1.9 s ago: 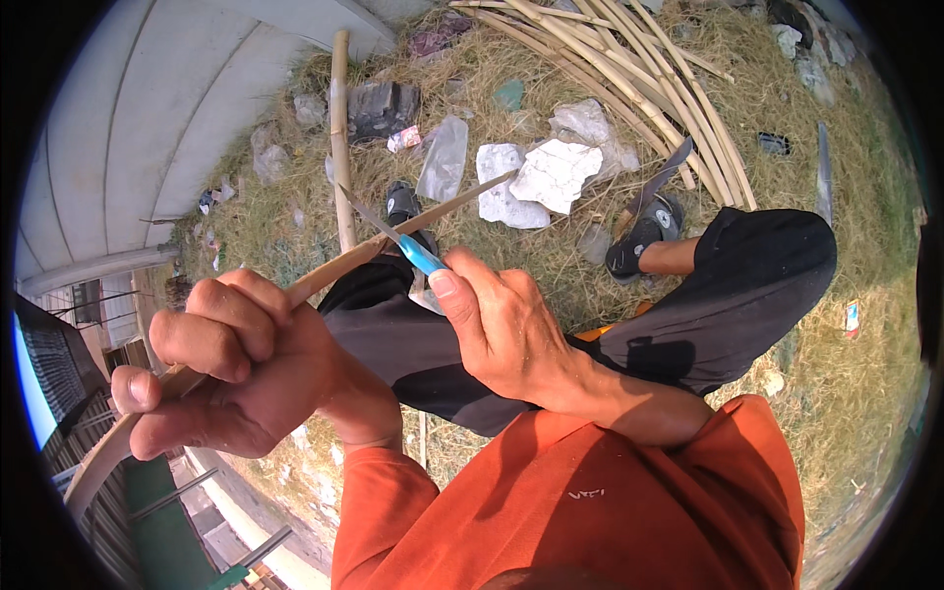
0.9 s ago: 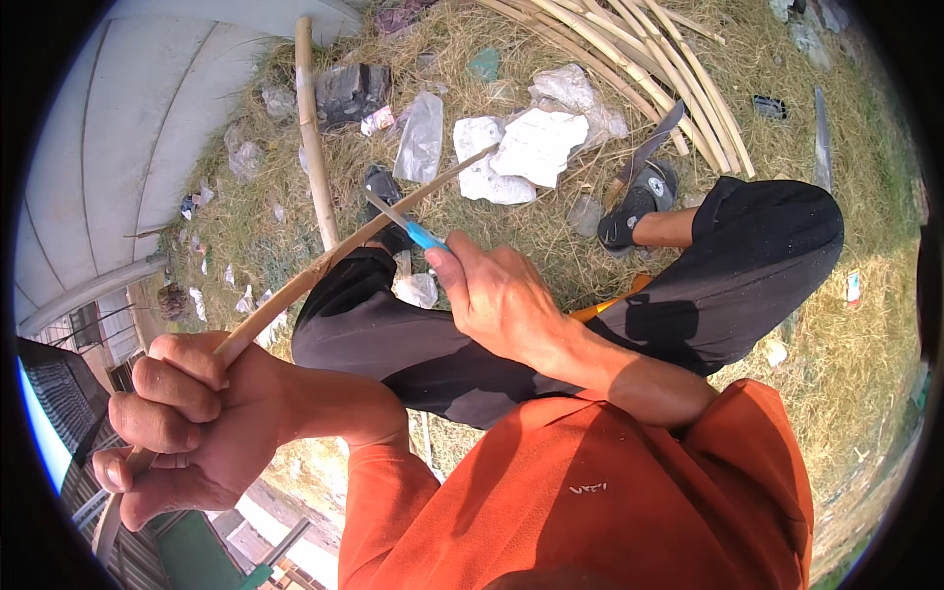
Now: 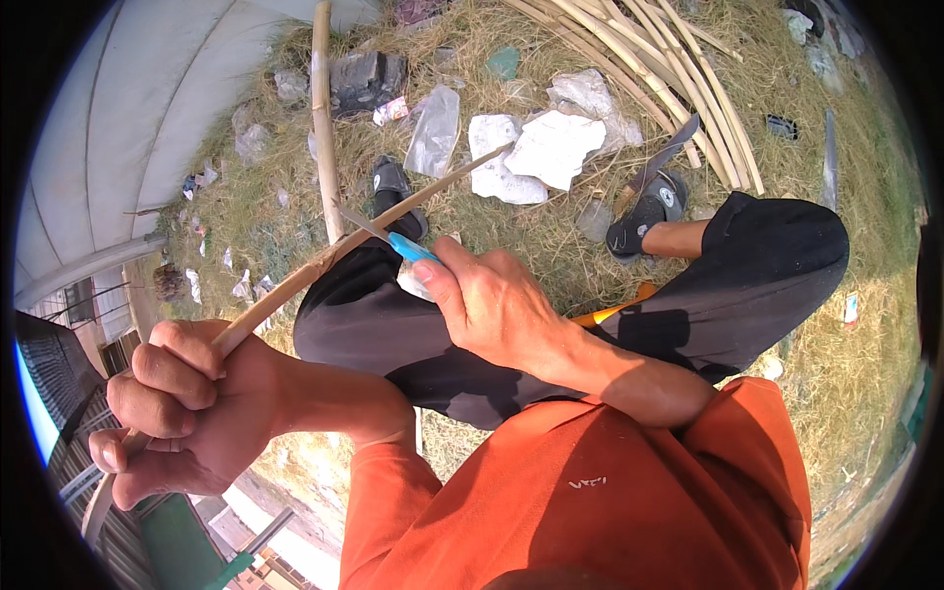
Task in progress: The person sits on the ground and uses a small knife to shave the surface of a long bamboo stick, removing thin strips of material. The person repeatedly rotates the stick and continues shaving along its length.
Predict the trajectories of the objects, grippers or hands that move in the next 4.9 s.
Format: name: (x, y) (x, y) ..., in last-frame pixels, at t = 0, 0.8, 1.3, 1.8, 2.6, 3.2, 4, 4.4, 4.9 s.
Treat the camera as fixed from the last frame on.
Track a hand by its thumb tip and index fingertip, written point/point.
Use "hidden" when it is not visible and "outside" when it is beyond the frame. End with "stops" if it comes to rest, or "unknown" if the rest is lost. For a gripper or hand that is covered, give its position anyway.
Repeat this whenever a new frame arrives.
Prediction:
long split bamboo strip: (302, 279) (193, 397) (223, 306) (220, 356) (220, 286) (233, 279) (240, 296) (272, 278) (291, 276)
small blue-handled knife: (397, 242) (407, 195) (395, 216) (399, 249) (340, 252) (333, 245) (537, 204) (373, 231) (376, 240)
left hand: (134, 514)/(124, 462) (119, 426)/(107, 375) (129, 490)/(104, 437) (152, 533)/(119, 493) (100, 461)/(83, 401) (104, 475)/(85, 409) (117, 499)/(101, 450) (118, 495)/(104, 442) (111, 495)/(112, 441)
right hand: (434, 252)/(459, 260) (422, 221)/(450, 246) (416, 243)/(443, 256) (407, 275)/(433, 262) (363, 283)/(400, 274) (365, 276)/(403, 279) (528, 207)/(548, 224) (407, 255)/(438, 257) (416, 248)/(441, 261)

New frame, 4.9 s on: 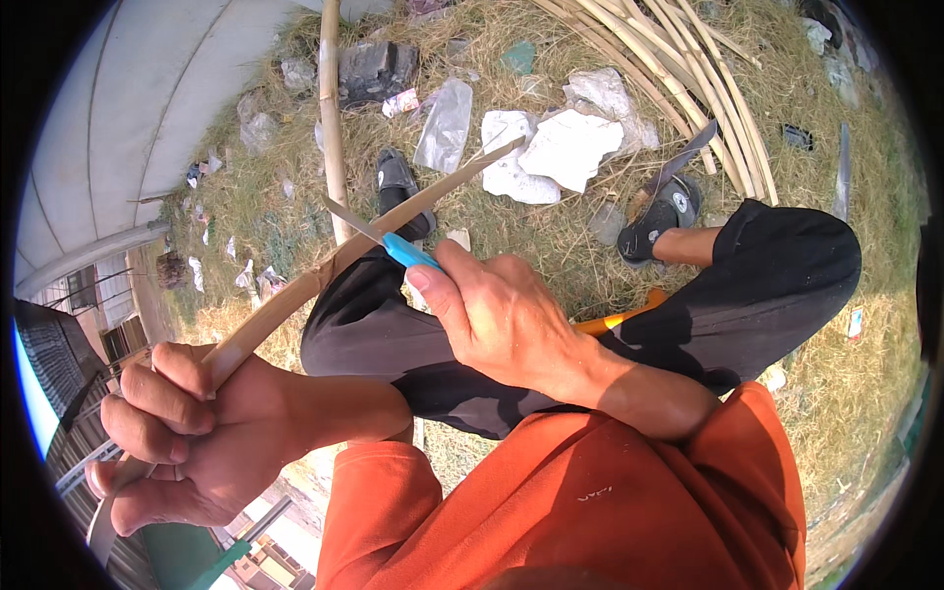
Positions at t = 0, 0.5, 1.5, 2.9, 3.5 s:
long split bamboo strip: (302, 289) (299, 278) (306, 297) (308, 280) (288, 309)
small blue-handled knife: (392, 245) (435, 213) (401, 255) (546, 197) (434, 221)
left hand: (121, 526)/(118, 474) (114, 520)/(119, 476) (145, 540)/(126, 503) (130, 500)/(120, 465) (143, 522)/(128, 491)
right hand: (435, 255)/(460, 268) (439, 264)/(460, 249) (428, 287)/(469, 285) (552, 213)/(565, 236) (431, 274)/(467, 273)

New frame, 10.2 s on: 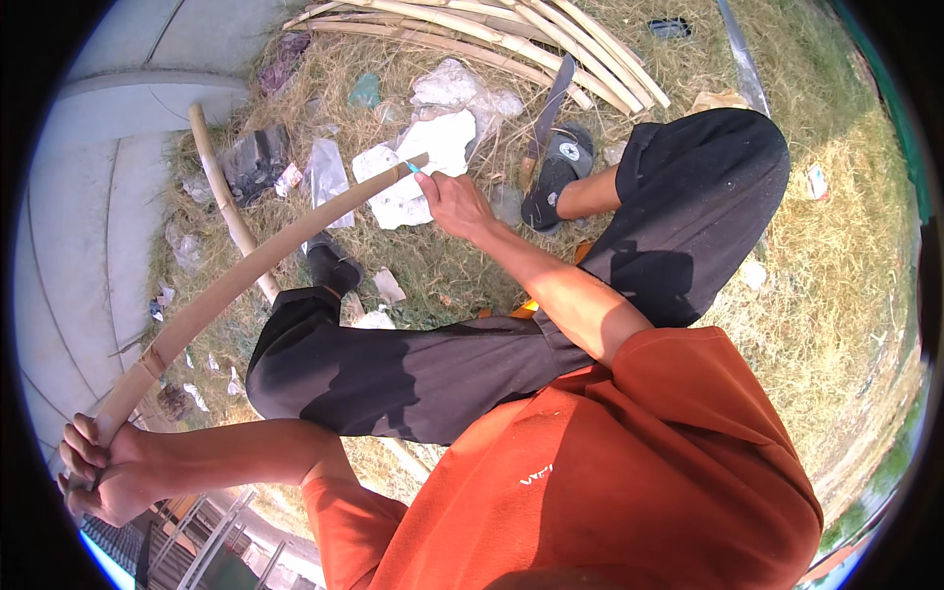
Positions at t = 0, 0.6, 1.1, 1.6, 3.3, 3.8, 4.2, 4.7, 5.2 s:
long split bamboo strip: (240, 276) (251, 276) (262, 266) (266, 265) (262, 276) (274, 285) (271, 286) (256, 282) (261, 292)
small blue-handled knife: (411, 167) (421, 172) (453, 169) (448, 167) (429, 176) (424, 185) (443, 174) (457, 172) (451, 184)
right hand: (419, 176)/(436, 196) (427, 171)/(445, 196) (453, 172)/(472, 191) (454, 173)/(471, 195) (437, 186)/(453, 210) (434, 190)/(454, 210) (448, 183)/(464, 203) (458, 180)/(468, 201) (449, 183)/(463, 207)

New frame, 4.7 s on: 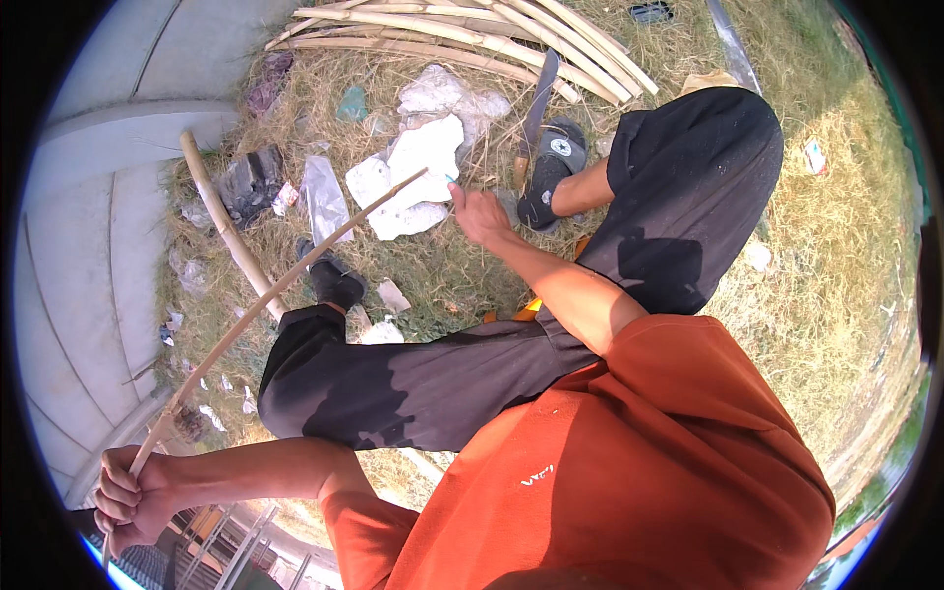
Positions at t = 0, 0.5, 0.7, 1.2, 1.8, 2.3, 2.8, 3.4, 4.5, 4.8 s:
long split bamboo strip: (258, 305) (264, 315) (263, 300) (265, 298) (252, 338) (265, 323) (264, 310) (273, 315) (253, 302) (253, 301)
small blue-handled knife: (448, 178) (444, 191) (427, 184) (438, 180) (369, 238) (411, 195) (418, 186) (442, 189) (417, 186) (435, 177)
right hand: (450, 186)/(463, 206) (441, 190)/(458, 212) (434, 195)/(452, 217) (446, 187)/(463, 210) (381, 253)/(410, 267) (412, 211)/(436, 227) (424, 194)/(443, 217) (443, 195)/(462, 216) (419, 193)/(441, 214) (431, 182)/(452, 200)

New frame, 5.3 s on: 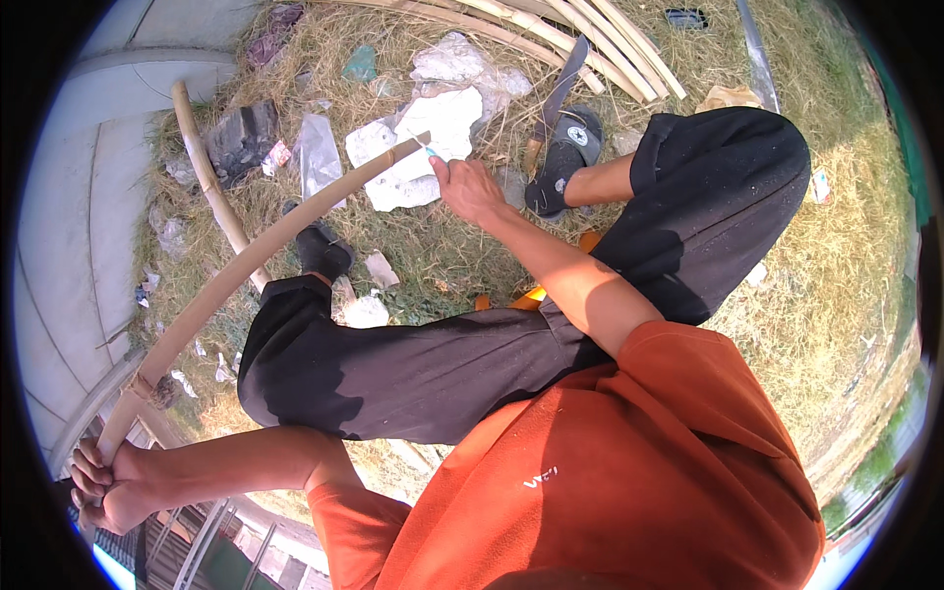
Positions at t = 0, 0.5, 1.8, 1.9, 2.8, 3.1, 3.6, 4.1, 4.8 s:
long split bamboo strip: (240, 267) (242, 277) (198, 290) (191, 304) (199, 318) (219, 296) (235, 280) (233, 267) (236, 269)
small blue-handled knife: (429, 150) (424, 148) (409, 146) (321, 183) (407, 160) (367, 187) (418, 151) stops
right hand: (441, 155)/(460, 175) (433, 160)/(450, 182) (411, 163)/(429, 188) (340, 200)/(369, 223) (408, 175)/(433, 205) (394, 184)/(419, 206) (440, 157)/(456, 180) (419, 163)/(434, 185) (435, 158)/(452, 177)

